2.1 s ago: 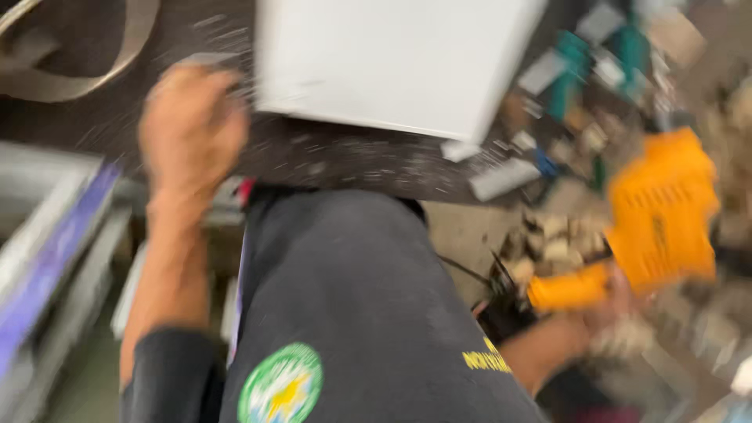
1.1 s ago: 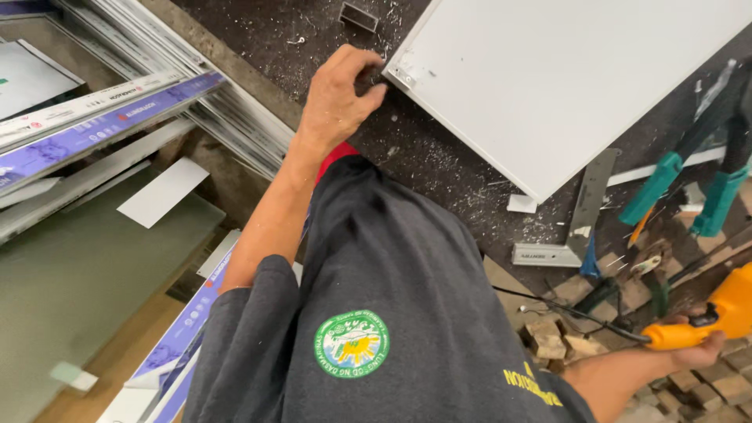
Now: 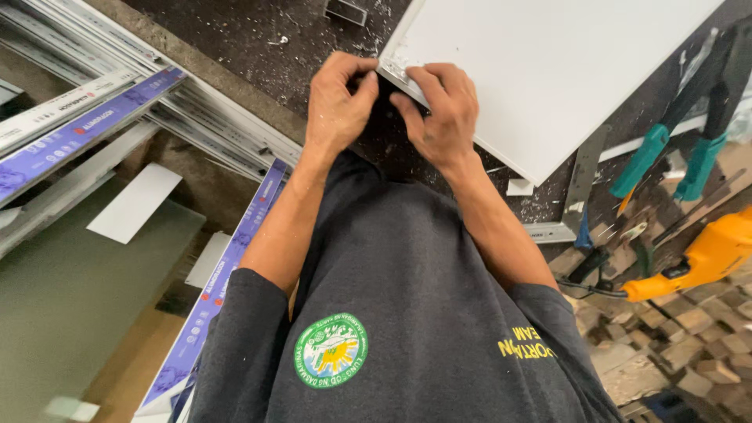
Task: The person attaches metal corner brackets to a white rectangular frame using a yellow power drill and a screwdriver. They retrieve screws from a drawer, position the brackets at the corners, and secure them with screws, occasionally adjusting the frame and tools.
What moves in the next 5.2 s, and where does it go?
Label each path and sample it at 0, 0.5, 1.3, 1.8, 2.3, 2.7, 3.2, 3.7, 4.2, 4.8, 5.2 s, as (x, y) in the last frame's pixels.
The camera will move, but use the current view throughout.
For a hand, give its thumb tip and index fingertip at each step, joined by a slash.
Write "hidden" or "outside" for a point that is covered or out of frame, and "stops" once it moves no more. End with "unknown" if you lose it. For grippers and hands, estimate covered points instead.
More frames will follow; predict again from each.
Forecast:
white rectangular framed panel: (546, 71) outside outside (746, 46) (711, 52) (625, 43) (574, 73) (553, 83) (528, 70) (475, 27) (499, 83)
left hand: (374, 73)/(373, 59) (419, 111)/(416, 69) (525, 190)/(524, 136) (551, 200)/(552, 167) (546, 184)/(557, 147) (479, 139)/(471, 85) (417, 116)/(411, 89) (411, 113)/(408, 91) (391, 100)/(388, 95) (340, 55)/(338, 55) (365, 107)/(362, 94)
right hand: (402, 95)/(417, 76) (442, 105)/(451, 104) (553, 168)/(539, 113) (562, 170)/(552, 150) (566, 162)/(559, 122) (494, 161)/(570, 97) (442, 122)/(467, 114) (436, 113)/(462, 123) (457, 151)/(473, 134) (454, 157)/(462, 142) (472, 175)/(483, 161)

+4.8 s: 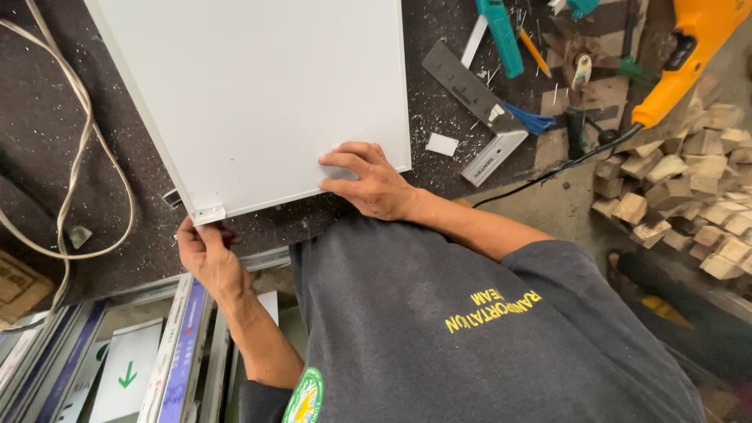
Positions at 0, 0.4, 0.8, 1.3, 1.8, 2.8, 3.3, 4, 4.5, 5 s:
yellow power drill: (699, 41) (699, 41) (699, 41) (699, 41) (699, 41) (720, 37) (727, 36) (547, 309) (519, 339) (550, 296)
white rectangular framed panel: (264, 94) (329, 98) (344, 85) outside outside outside stops
left hand: (202, 219)/(206, 214) (255, 221)/(249, 212) (250, 224)/(229, 213) (251, 213)/(240, 207) (249, 213)/(246, 208) (365, 168)/(363, 151) (474, 263)/(476, 248) (551, 239)/(551, 229) (659, 189)/(662, 185) (742, 92)/(731, 90)
right hand: (338, 194)/(326, 186) (369, 187)/(357, 179) (364, 183)/(353, 174) (361, 183)/(349, 171) (361, 183)/(352, 171) (453, 240)/(460, 231) (614, 90)/(642, 83) (496, 307)/(496, 304) (489, 311)/(485, 310) (623, 227)/(621, 232)

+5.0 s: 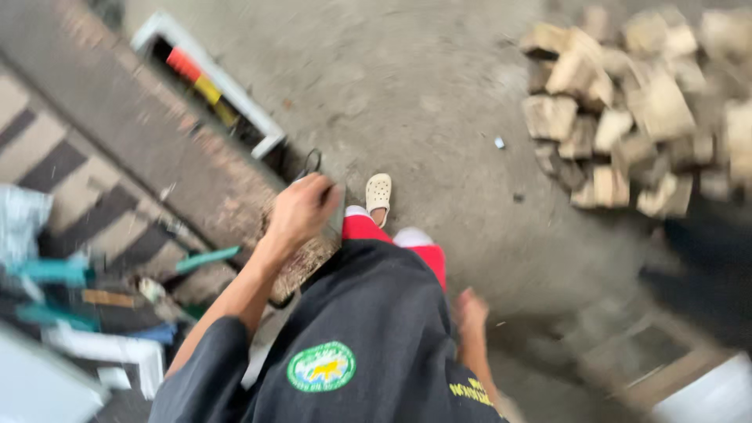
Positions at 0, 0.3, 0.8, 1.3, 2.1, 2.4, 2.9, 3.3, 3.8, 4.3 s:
yellow power drill: (412, 415) (411, 405) (410, 390) stops
left hand: (338, 191)/(331, 192) (353, 154)/(345, 152) (317, 118)/(314, 122) (247, 120)/(247, 122) (217, 138)/(216, 144) (226, 128)/(219, 137) (209, 147)/(205, 156) (206, 138)/(205, 150) (198, 152)/(194, 161) (190, 147)/(179, 151)
right hand: (472, 280)/(472, 288) (502, 149)/(507, 144) (375, 10)/(372, 7) (297, 42)/(295, 40) (319, 60)/(316, 60) (316, 60)/(313, 60) (312, 62)/(311, 63) (313, 65)/(312, 66) stops

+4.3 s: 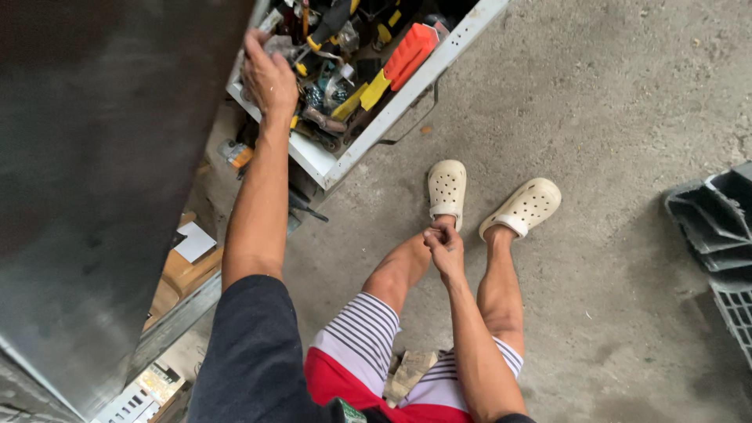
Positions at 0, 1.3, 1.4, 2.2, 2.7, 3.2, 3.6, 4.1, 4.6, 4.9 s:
small clear packet of screws: hidden hidden hidden hidden outside (428, 194) (423, 238) (418, 275) (401, 377) (412, 354)
left hand: (279, 48)/(266, 26) outside outside outside outside (422, 191)/(423, 181) (417, 239)/(418, 227) (412, 289)/(419, 266) (389, 386)/(389, 366) (409, 373)/(403, 362)
right hand: (426, 232)/(430, 224) (428, 234)/(431, 223) (427, 234)/(430, 224) (427, 234)/(430, 222) (424, 232)/(427, 221) (439, 224)/(446, 203) (426, 240)/(429, 235) (437, 279)/(438, 263) (409, 364)/(419, 354) (430, 337)/(427, 329)

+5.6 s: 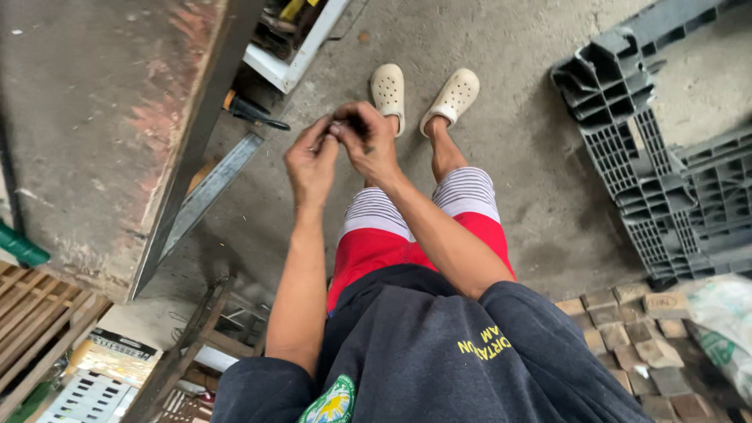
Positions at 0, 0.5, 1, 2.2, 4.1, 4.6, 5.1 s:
small clear packet of screws: (335, 127) (345, 134) (336, 146) (291, 193) hidden hidden hidden
left hand: (332, 134)/(331, 117) (340, 143)/(336, 128) (331, 156)/(331, 148) (279, 242)/(272, 233) (391, 326)/(390, 322) (372, 305)/(369, 299) (269, 325)/(266, 320)
right hand: (339, 127)/(342, 117) (345, 136)/(349, 124) (341, 153)/(347, 140) (308, 148)/(294, 152) (283, 107)/(290, 126) (405, 154)/(413, 155) (400, 178)/(397, 166)

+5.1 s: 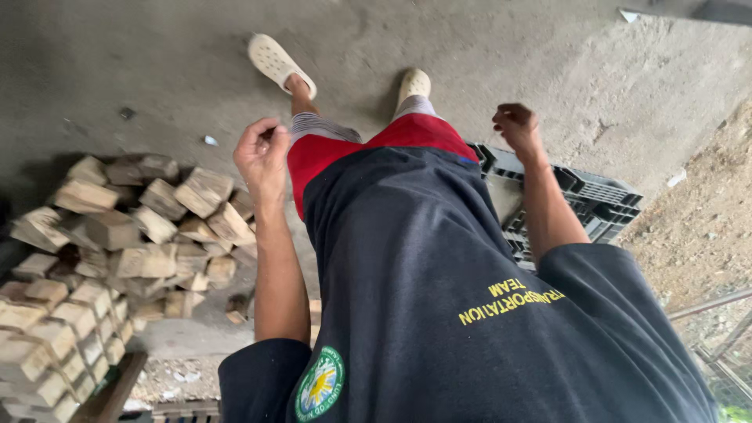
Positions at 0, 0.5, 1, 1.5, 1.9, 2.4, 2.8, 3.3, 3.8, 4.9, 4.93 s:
left hand: (282, 130)/(277, 122) outside outside unknown
right hand: (498, 116)/(496, 107) (289, 24)/outside outside unknown

